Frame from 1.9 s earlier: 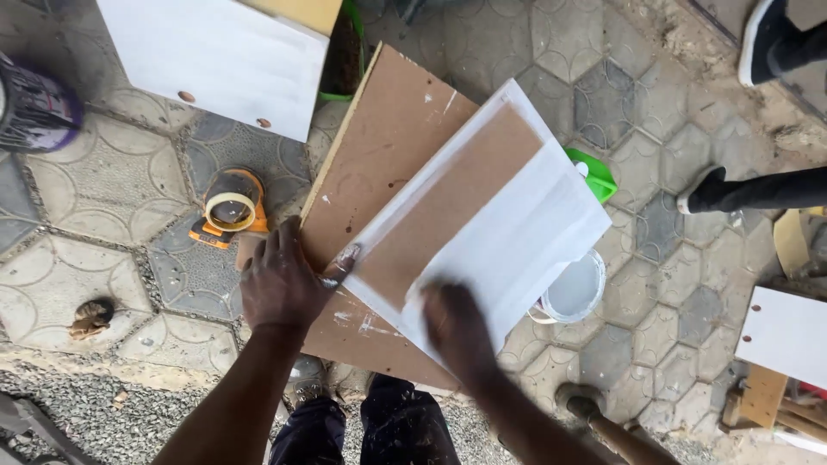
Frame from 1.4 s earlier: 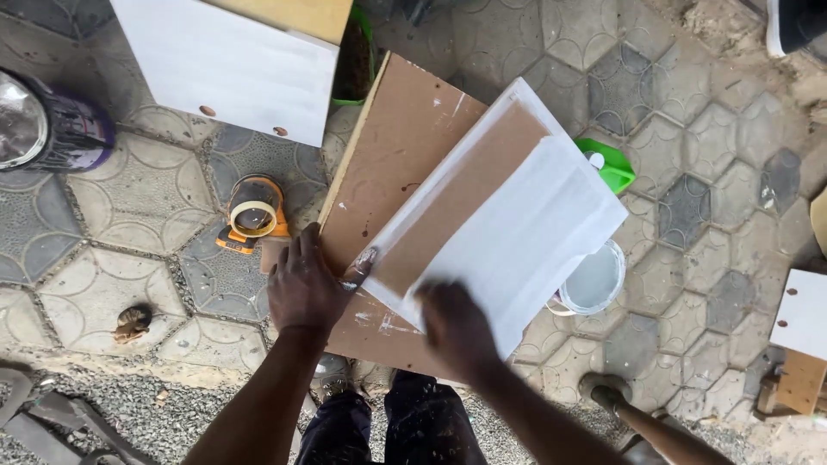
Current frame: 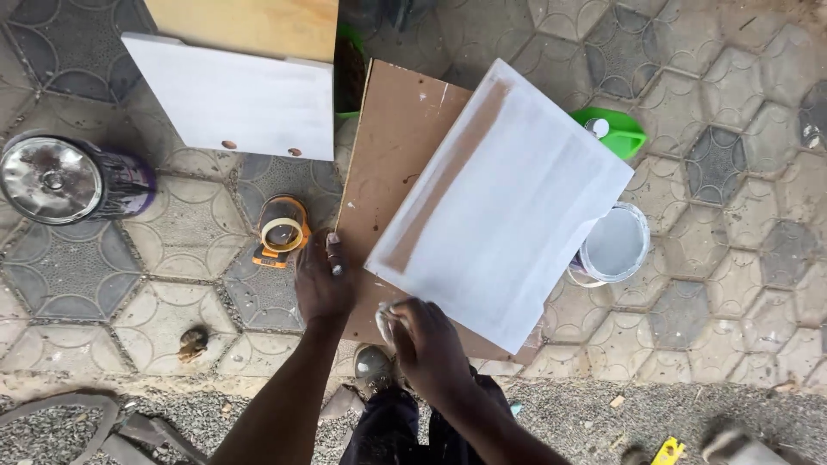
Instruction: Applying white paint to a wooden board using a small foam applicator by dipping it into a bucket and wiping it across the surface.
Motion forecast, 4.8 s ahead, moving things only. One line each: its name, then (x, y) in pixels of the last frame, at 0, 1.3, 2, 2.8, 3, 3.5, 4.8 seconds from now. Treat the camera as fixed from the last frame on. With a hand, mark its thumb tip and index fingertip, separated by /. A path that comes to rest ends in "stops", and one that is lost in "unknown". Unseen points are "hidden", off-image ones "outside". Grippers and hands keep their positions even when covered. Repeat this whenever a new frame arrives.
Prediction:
small paint-soaked foam applicator: (386, 323) (590, 230) (587, 246) (526, 244) (473, 208) (434, 221) (548, 40)
left hand: (333, 240)/(331, 232) (614, 315)/(606, 300) (614, 319)/(611, 311) (355, 216)/(343, 237) (363, 223)/(339, 238) (329, 224)/(336, 246) (330, 246)/(336, 252)
right hand: (393, 325)/(392, 315) (590, 231)/(581, 236) (600, 247)/(600, 243) (546, 251)/(517, 221) (483, 207)/(478, 190) (434, 217)/(434, 219) (551, 36)/(564, 15)

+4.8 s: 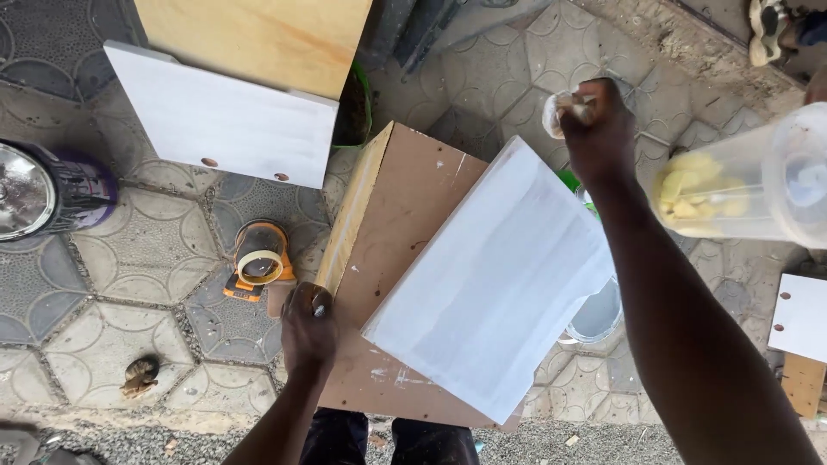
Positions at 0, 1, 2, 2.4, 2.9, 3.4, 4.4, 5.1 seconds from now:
small paint-soaked foam applicator: (561, 114) (403, 305) (515, 184) (425, 319) (566, 144) (629, 298) (567, 283) (573, 303)
left hand: (319, 298)/(325, 303) (317, 302)/(323, 302) (314, 298)/(325, 299) (314, 293)/(320, 303) (326, 286)/(317, 302) (373, 338)/(373, 324) (552, 418)/(549, 404) (553, 429)/(534, 454)
right hand: (564, 110)/(578, 93) (417, 323)/(397, 319) (516, 184)/(512, 179) (425, 326)/(423, 321) (576, 142)/(577, 134) (641, 306)/(646, 301) (562, 287)/(558, 284) (580, 296)/(588, 300)

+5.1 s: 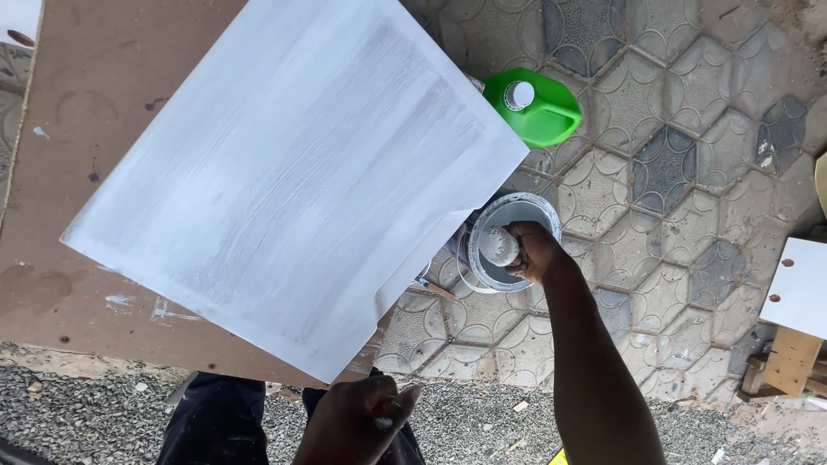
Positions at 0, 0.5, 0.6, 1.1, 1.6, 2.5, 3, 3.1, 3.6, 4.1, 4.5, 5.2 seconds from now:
small paint-soaked foam applicator: (499, 245) (490, 270) (456, 281) (350, 196) (330, 166) (389, 112) (398, 86) outside (259, 208) (192, 337) (461, 48) (442, 324)
left hand: (416, 396)/(379, 428) (236, 362)/(210, 385) (207, 353)/(183, 358) (177, 346)/(185, 300) (147, 345)/(157, 311) (136, 340)/(145, 314) (137, 344)/(142, 316) (130, 349)/(137, 319) (134, 341)/(137, 322) (134, 341)/(149, 314) (117, 345)/(129, 321) (242, 389)/(234, 415)
right hand: (509, 237)/(517, 241) (511, 274)/(487, 253) (477, 286)/(448, 258) (361, 195)/(358, 174) (331, 159)/(329, 153) (392, 106)/(390, 101) (402, 76)/(403, 69) outside (264, 209)/(255, 204) (193, 340)/(187, 332) (470, 32)/(474, 25) (436, 308)/(477, 302)

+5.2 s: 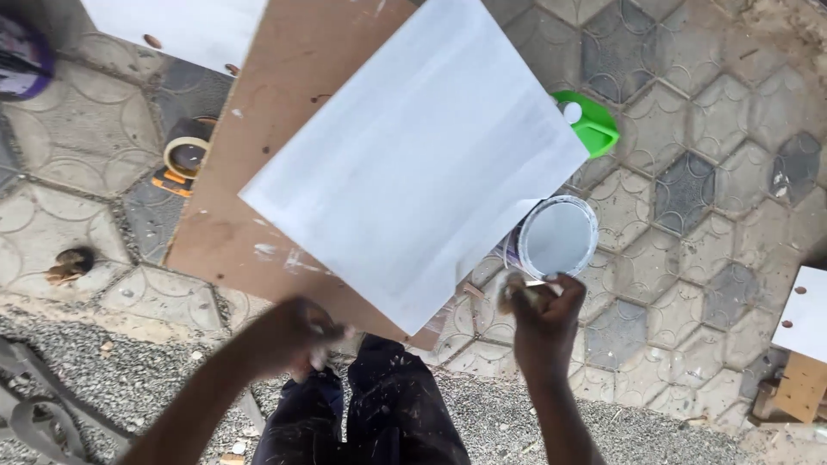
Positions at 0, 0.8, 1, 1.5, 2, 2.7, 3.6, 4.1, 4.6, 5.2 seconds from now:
small paint-soaked foam applicator: (514, 293) (543, 222) (542, 222) (535, 240) (566, 252) (454, 240) (588, 119) (536, 163) (477, 202) (486, 182)
left hand: (350, 333)/(339, 356) (519, 352)/(516, 336) (521, 348)/(518, 332) (518, 346)/(516, 337) (456, 370)/(448, 385) (349, 301)/(332, 284) (341, 305)/(325, 286) stops
right hand: (512, 279)/(545, 277) (537, 224)/(531, 228) (536, 222)/(530, 224) (545, 239)/(546, 236) (587, 254)/(559, 231) (450, 236)/(457, 218) (589, 113)/(602, 102) (537, 152)/(536, 152) (474, 201)/(473, 196) (485, 182)/(483, 179)

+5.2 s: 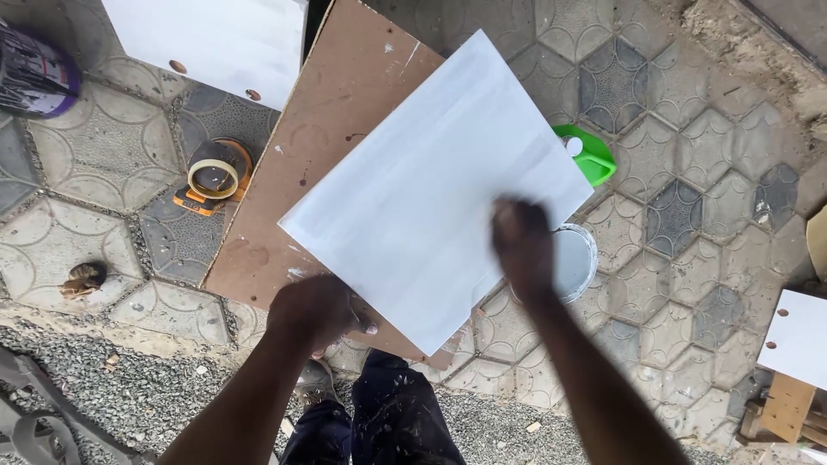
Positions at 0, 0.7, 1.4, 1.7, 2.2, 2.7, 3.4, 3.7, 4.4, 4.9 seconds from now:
small paint-soaked foam applicator: (500, 213) (586, 109) (500, 324) (538, 301) (543, 249) (538, 250) (538, 268) (542, 274) (554, 221) (621, 167)
left hand: (368, 329)/(354, 307) (363, 327)/(351, 314) (367, 320)/(370, 321) (466, 384)/(444, 413) (532, 356)/(525, 350) (522, 359)/(517, 355) (515, 369)/(508, 369) (511, 382)/(499, 397) (357, 326)/(360, 331) (363, 312)/(352, 318)
right hand: (499, 213)/(497, 210) (594, 99)/(599, 92) (510, 330)/(503, 335) (552, 307)/(563, 304) (541, 251)/(535, 253) (537, 250)/(530, 254) (551, 266)/(551, 265) (552, 266)/(553, 267) (556, 220)/(552, 213) (626, 158)/(633, 154)

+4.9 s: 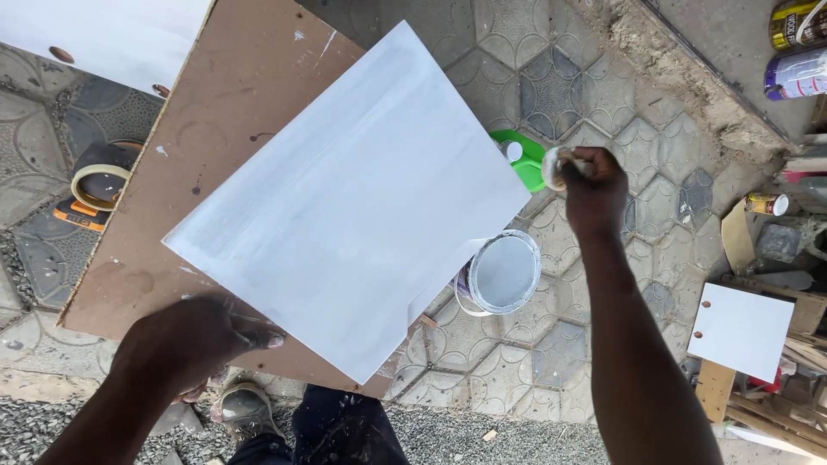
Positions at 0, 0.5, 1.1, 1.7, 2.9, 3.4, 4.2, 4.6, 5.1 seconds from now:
small paint-soaked foam applicator: (558, 168) (348, 366) (494, 251) (472, 255) (503, 240) (400, 326) (332, 432) (495, 315) (489, 252)
left hand: (277, 336)/(267, 342) (278, 337)/(259, 334) (280, 326)/(224, 337) (282, 327)/(221, 344) (279, 329)/(229, 327) (272, 333)/(237, 321) (275, 340)/(231, 330) (357, 396)/(346, 432) (483, 387)/(473, 343)
right hand: (562, 159)/(570, 155) (347, 368)/(349, 354) (503, 264)/(499, 264) (482, 258)/(479, 258) (516, 239)/(523, 235) (394, 324)/(395, 320) (340, 428)/(348, 418) (505, 315)/(504, 306) (486, 251)/(480, 252)

